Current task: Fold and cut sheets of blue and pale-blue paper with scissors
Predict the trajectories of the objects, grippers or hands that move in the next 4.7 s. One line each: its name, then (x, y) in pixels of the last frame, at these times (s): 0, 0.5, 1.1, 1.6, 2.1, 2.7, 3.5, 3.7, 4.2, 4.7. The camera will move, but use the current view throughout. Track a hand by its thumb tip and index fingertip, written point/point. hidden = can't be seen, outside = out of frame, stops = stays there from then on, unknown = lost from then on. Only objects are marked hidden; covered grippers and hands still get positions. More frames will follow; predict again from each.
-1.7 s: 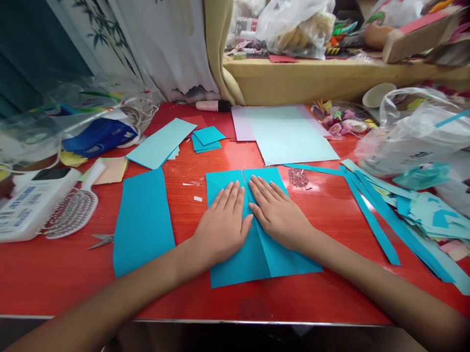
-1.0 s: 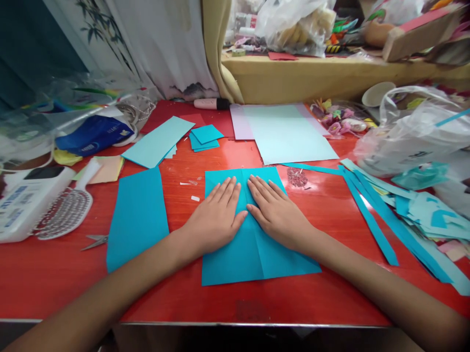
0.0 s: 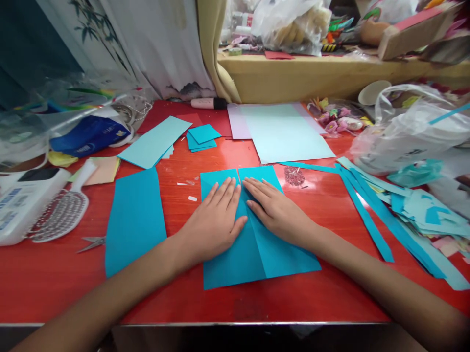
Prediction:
blue paper half-sheet: (228, 230) (225, 223) (228, 227) (226, 219) (226, 218) (226, 219) (225, 219) (226, 219) (224, 213) (220, 208)
blue paper half-sheet: (275, 221) (271, 215) (273, 214) (267, 209) (267, 208) (268, 207) (265, 206) (266, 206) (266, 205) (258, 202)
left hand: (247, 219)/(241, 189) (246, 220)/(237, 185) (244, 213)/(234, 184) (237, 210)/(236, 185) (243, 211)/(236, 185) (244, 213)/(234, 186) (250, 219)/(241, 191) (251, 219)/(240, 192) (245, 218)/(240, 188) (245, 218)/(240, 187)

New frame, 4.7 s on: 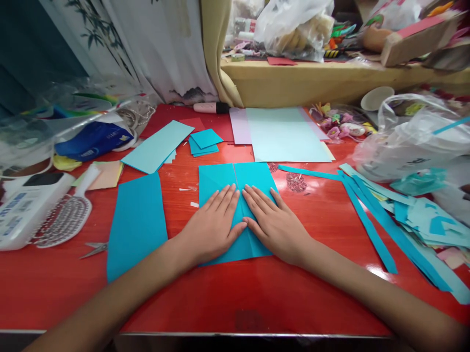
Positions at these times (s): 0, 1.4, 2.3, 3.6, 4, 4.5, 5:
blue paper half-sheet: (222, 215) hidden (219, 212) (221, 201) stops
blue paper half-sheet: (260, 209) (260, 207) (259, 207) (260, 199) stops
right hand: (244, 220)/(242, 193) (245, 222)/(243, 191) (245, 222)/(241, 195) (241, 239)/(244, 199) unknown

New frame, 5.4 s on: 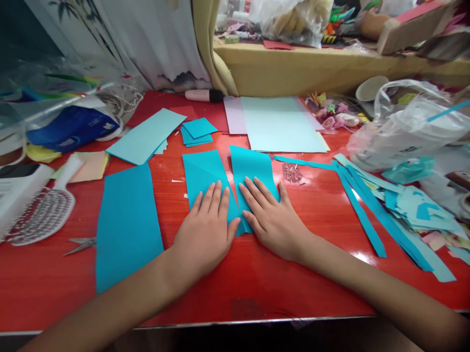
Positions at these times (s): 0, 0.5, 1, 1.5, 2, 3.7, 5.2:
blue paper half-sheet: (209, 194) (207, 194) (205, 195) (203, 196) (201, 197) (193, 208) (193, 208)
blue paper half-sheet: (256, 189) (255, 188) (255, 187) (255, 186) hidden (243, 212) (251, 209)
long blue paper sheet: (129, 223) (129, 223) (129, 223) (129, 223) (129, 223) hidden (220, 240)
right hand: (243, 212)/(238, 187) (244, 212)/(239, 187) (241, 230)/(241, 189) (240, 231)/(239, 189) unknown

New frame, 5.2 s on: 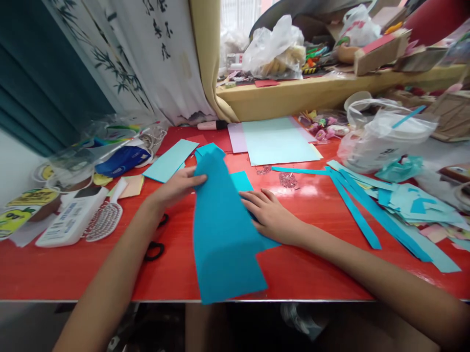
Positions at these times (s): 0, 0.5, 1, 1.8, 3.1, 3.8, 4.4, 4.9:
long blue paper sheet: (224, 227) (261, 230) (236, 166) (243, 172) stops
left hand: (207, 178)/(212, 177) (236, 198)/(233, 175) (207, 164)/(202, 153) (205, 169)/(199, 151) (176, 173)/(170, 161) (169, 178)/(159, 169) (166, 176)/(160, 171) (163, 176)/(161, 172)
right hand: (243, 218)/(236, 204) (269, 174)/(260, 177) (272, 169)/(260, 165) (273, 172)/(279, 163) (275, 177)/(271, 171) stops

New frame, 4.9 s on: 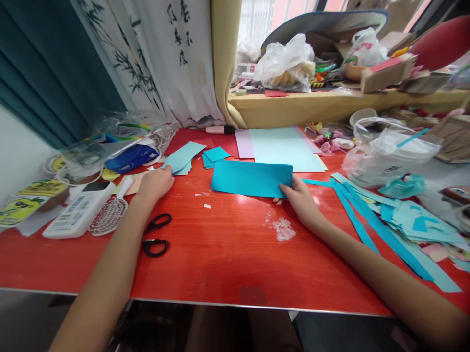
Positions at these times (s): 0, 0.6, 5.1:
long blue paper sheet: (252, 179) (264, 189) (261, 205)
long pale-blue paper sheet: (182, 158) (256, 167) (252, 194)
left hand: (171, 176)/(169, 172) (206, 183)/(223, 171) unknown
right hand: (281, 186)/(278, 178) (279, 185)/(279, 184) (275, 193)/(273, 188)

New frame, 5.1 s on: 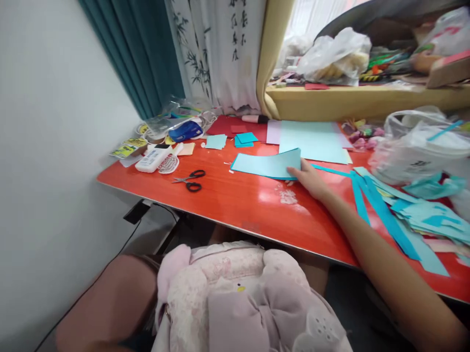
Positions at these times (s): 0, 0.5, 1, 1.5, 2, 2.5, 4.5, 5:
long blue paper sheet: (273, 178) (272, 180) (275, 181) (277, 180) (279, 179) (284, 174) stops
pink backpack with bow: hidden hidden (253, 282) (267, 266) (255, 258) (254, 258) (266, 262) (264, 255)
right hand: (287, 169)/(287, 165) (287, 169)/(284, 165) (287, 170)/(283, 166) (289, 169)/(284, 164) (291, 168)/(287, 165) (299, 161)/(295, 163) stops

